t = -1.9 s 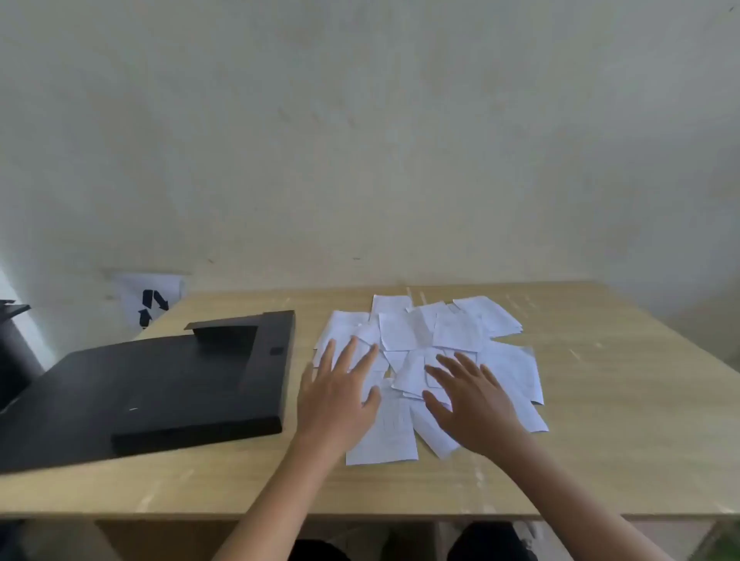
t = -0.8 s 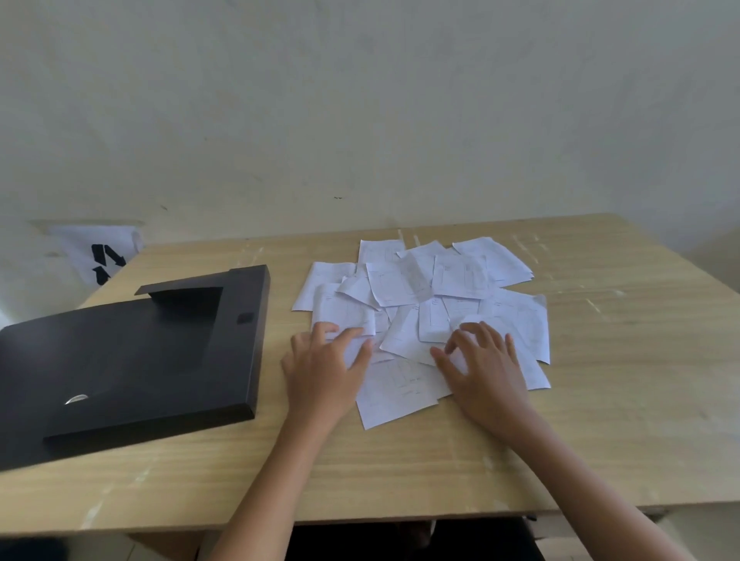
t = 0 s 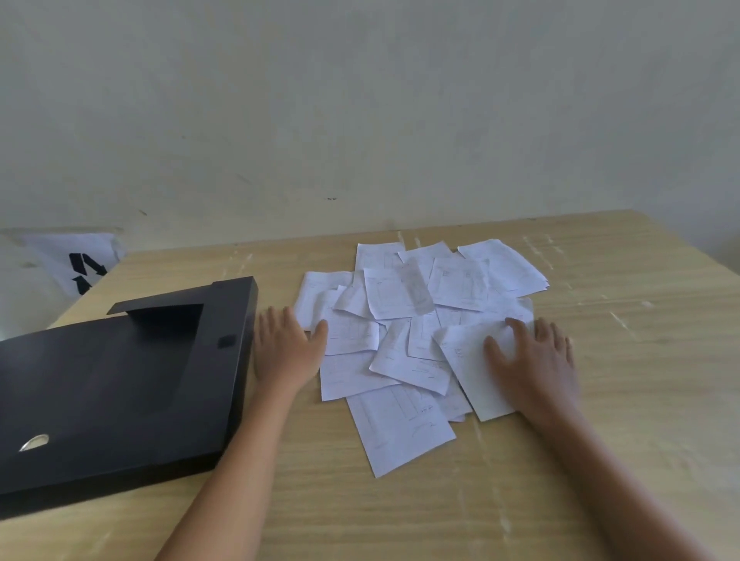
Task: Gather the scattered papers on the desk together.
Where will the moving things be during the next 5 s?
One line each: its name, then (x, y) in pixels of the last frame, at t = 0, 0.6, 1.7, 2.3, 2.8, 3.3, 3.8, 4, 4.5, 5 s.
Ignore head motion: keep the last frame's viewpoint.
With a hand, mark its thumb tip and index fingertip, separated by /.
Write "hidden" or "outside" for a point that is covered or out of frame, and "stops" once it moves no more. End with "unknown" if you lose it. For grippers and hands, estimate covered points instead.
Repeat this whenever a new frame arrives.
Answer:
bunch of white paper receipts: (407, 341) (413, 343) (416, 354) (418, 355) (417, 350) (417, 349) (414, 340) stops
left hand: (320, 321)/(289, 308) (376, 348)/(346, 314) (359, 335)/(339, 311) (368, 375)/(355, 333) (360, 329)/(354, 310) (363, 299)/(340, 282) (382, 279)/(374, 265) (382, 279)/(378, 272) (363, 278)/(372, 272) (380, 284)/(395, 272)
right hand: (492, 338)/(509, 322) (449, 353)/(464, 332) (478, 338)/(478, 325) (484, 355)/(485, 332) (482, 323)/(476, 305) (466, 290)/(463, 279) (447, 295)/(440, 292) (447, 297)/(445, 306) (459, 296)/(452, 285) (454, 295)/(444, 293)

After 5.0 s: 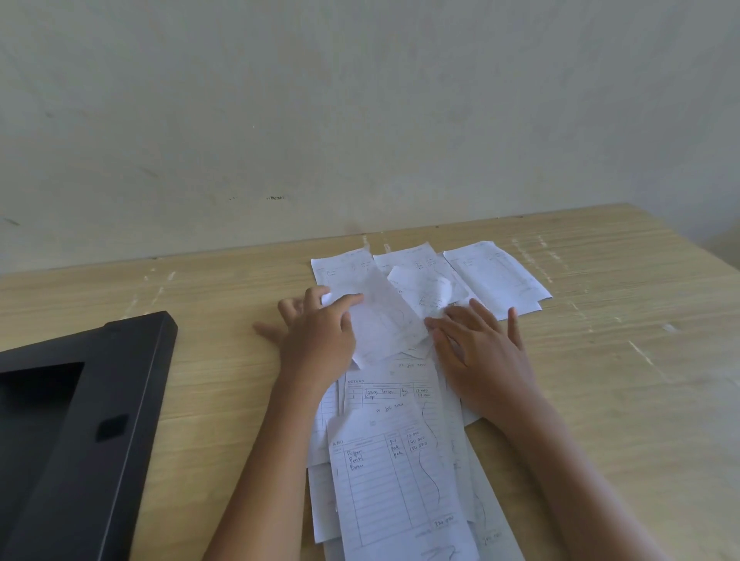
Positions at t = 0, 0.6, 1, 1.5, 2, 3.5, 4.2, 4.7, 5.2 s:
bunch of white paper receipts: (388, 387) (393, 382) (395, 383) (404, 385) (418, 390) (405, 421) (419, 488) (422, 474) (421, 467)
small pile of white paper slips: (497, 279) (480, 277) (473, 284) (448, 277) hidden hidden hidden hidden hidden
left hand: (342, 312)/(361, 294) (379, 318)/(374, 293) (355, 304)/(332, 292) (373, 306)/(360, 303) (381, 292)/(376, 272) (336, 313)/(319, 288) (385, 504)/(348, 415) (416, 486)/(367, 423) (396, 481)/(356, 420)
right hand: (438, 329)/(425, 323) (480, 310)/(484, 292) (491, 295)/(498, 275) (461, 295)/(445, 310) (459, 306)/(450, 317) (488, 302)/(488, 319) (550, 455)/(538, 471) (570, 529)/outside (559, 502)/(549, 480)

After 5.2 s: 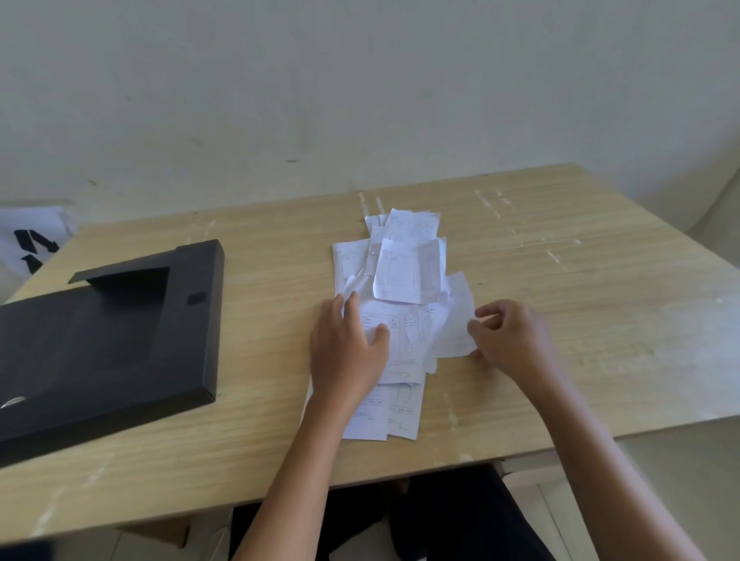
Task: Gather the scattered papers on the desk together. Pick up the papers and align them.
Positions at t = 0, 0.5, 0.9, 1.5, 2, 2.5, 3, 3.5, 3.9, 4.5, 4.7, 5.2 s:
bunch of white paper receipts: (395, 318) (405, 317) (405, 321) (397, 320) (400, 318) (397, 330) (402, 333) (397, 330) (398, 330) (388, 334) (382, 331) (354, 311)
small pile of white paper slips: hidden hidden hidden hidden hidden (466, 247) (466, 247) (466, 247) (466, 247) (466, 247) (466, 247) (439, 234)
left hand: (379, 323)/(354, 293) (390, 303)/(365, 277) (370, 297)/(355, 288) (355, 260)/(339, 273) (367, 214)/(374, 207) (349, 250)/(330, 251) (407, 294)/(369, 279) (394, 290)/(387, 299) (403, 287)/(374, 280) (381, 291)/(374, 279) (369, 287)/(368, 286) (336, 274)/(331, 269)
right hand: (475, 324)/(472, 317) (476, 309)/(471, 316) (468, 297)/(458, 317) (448, 277)/(460, 263) (422, 282)/(420, 280) (458, 274)/(471, 282) (421, 301)/(466, 282) (421, 301)/(467, 281) (419, 299)/(465, 280) (429, 274)/(442, 285) (434, 254)/(444, 270) (423, 259)/(427, 256)

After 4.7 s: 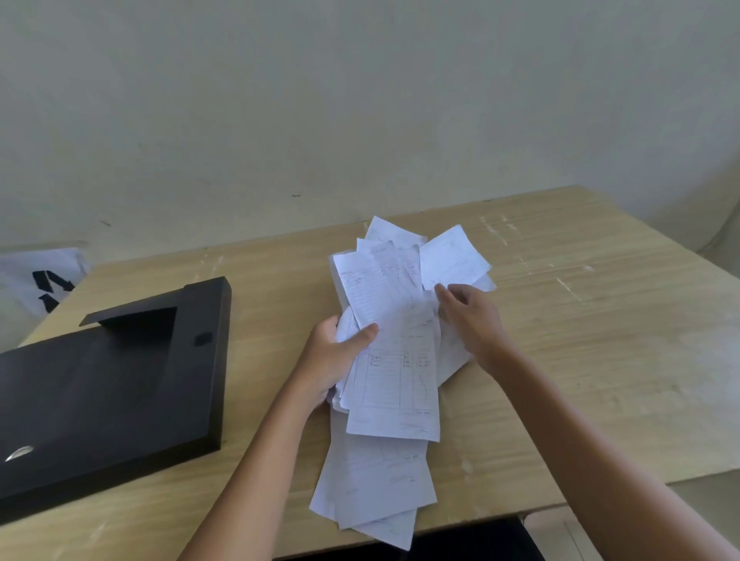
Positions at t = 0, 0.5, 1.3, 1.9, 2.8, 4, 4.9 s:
bunch of white paper receipts: (390, 368) (361, 348) (338, 194) (340, 212) (324, 150) (318, 217) (335, 260)
small pile of white paper slips: (482, 282) (444, 268) (419, 244) stops
left hand: (375, 324)/(374, 322) (342, 311)/(336, 307) (323, 208)/(316, 192) (327, 226)/(326, 216) (314, 205)/(295, 161) (315, 228)/(310, 219) (336, 278)/(331, 262)
right hand: (440, 288)/(452, 304) (430, 292)/(434, 288) (378, 237)/(375, 213) (369, 216)/(362, 218) (354, 158)/(349, 134) (360, 297)/(365, 288) (360, 298)/(366, 275)

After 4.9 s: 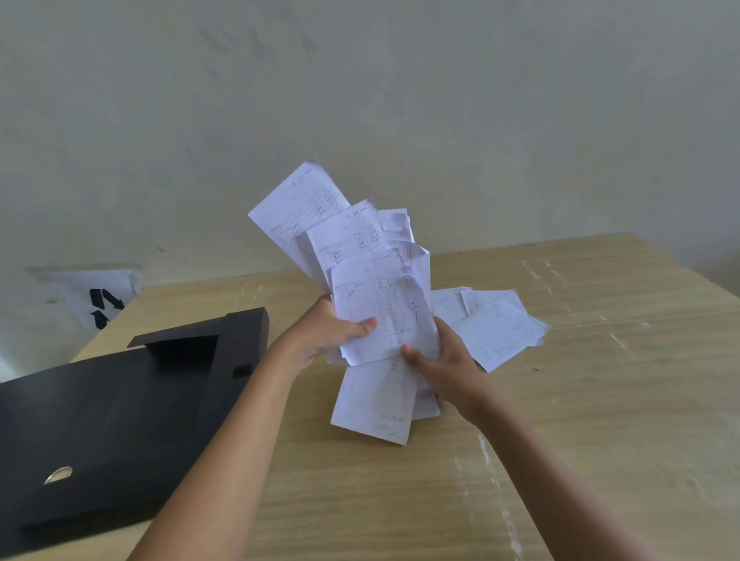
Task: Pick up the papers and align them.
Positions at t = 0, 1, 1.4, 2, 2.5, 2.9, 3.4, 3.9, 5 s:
bunch of white paper receipts: (376, 301) (375, 305) (385, 311) (393, 312) (392, 331) (395, 287) (395, 286) (386, 266) (420, 270)
left hand: (377, 320)/(371, 302) (298, 236)/(306, 227) (325, 271)/(337, 259) (359, 291)/(367, 316) (358, 298)/(368, 313) (357, 293)/(355, 279) (365, 295)/(358, 276) (365, 288)/(344, 260) (400, 371)/(405, 354)
right hand: (400, 343)/(407, 318) (407, 337)/(410, 318) (413, 335)/(414, 318) (416, 330)/(413, 314) (414, 339)/(411, 322) (421, 320)/(423, 283) (416, 293)/(415, 281) (413, 278)/(415, 268) (430, 298)/(428, 286)

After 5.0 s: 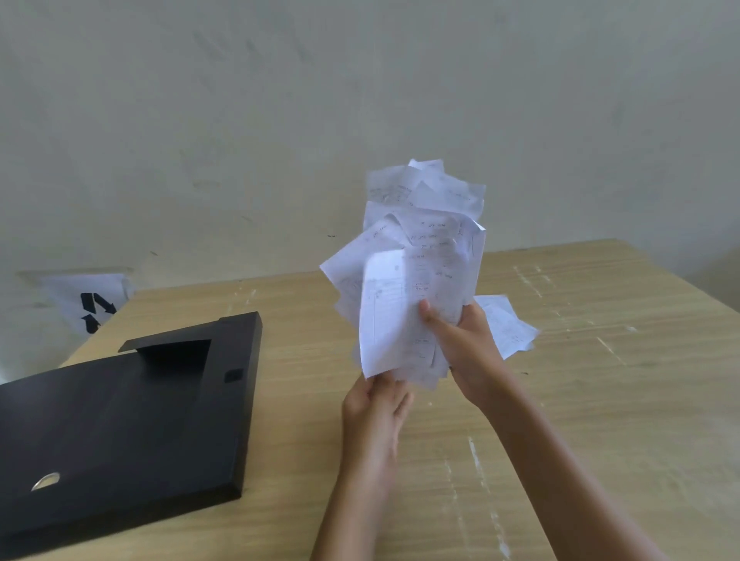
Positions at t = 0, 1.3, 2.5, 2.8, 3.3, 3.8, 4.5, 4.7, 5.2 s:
bunch of white paper receipts: (412, 275) (397, 291) (395, 292) (393, 295) (391, 292) (393, 298) (390, 296) stops
left hand: (391, 375)/(396, 358) (380, 312)/(371, 303) (378, 307)/(348, 289) (373, 309)/(370, 298) (373, 310)/(367, 294) (383, 311)/(374, 299) (376, 310)/(368, 298) (372, 310)/(365, 301) (379, 309)/(367, 298)
right hand: (421, 303)/(419, 291) (444, 283)/(417, 310) (438, 288)/(433, 318) (441, 281)/(432, 311) (431, 241)/(424, 257) (420, 231)/(417, 226) (438, 250)/(435, 254) (445, 262)/(445, 267) (428, 244)/(429, 255)

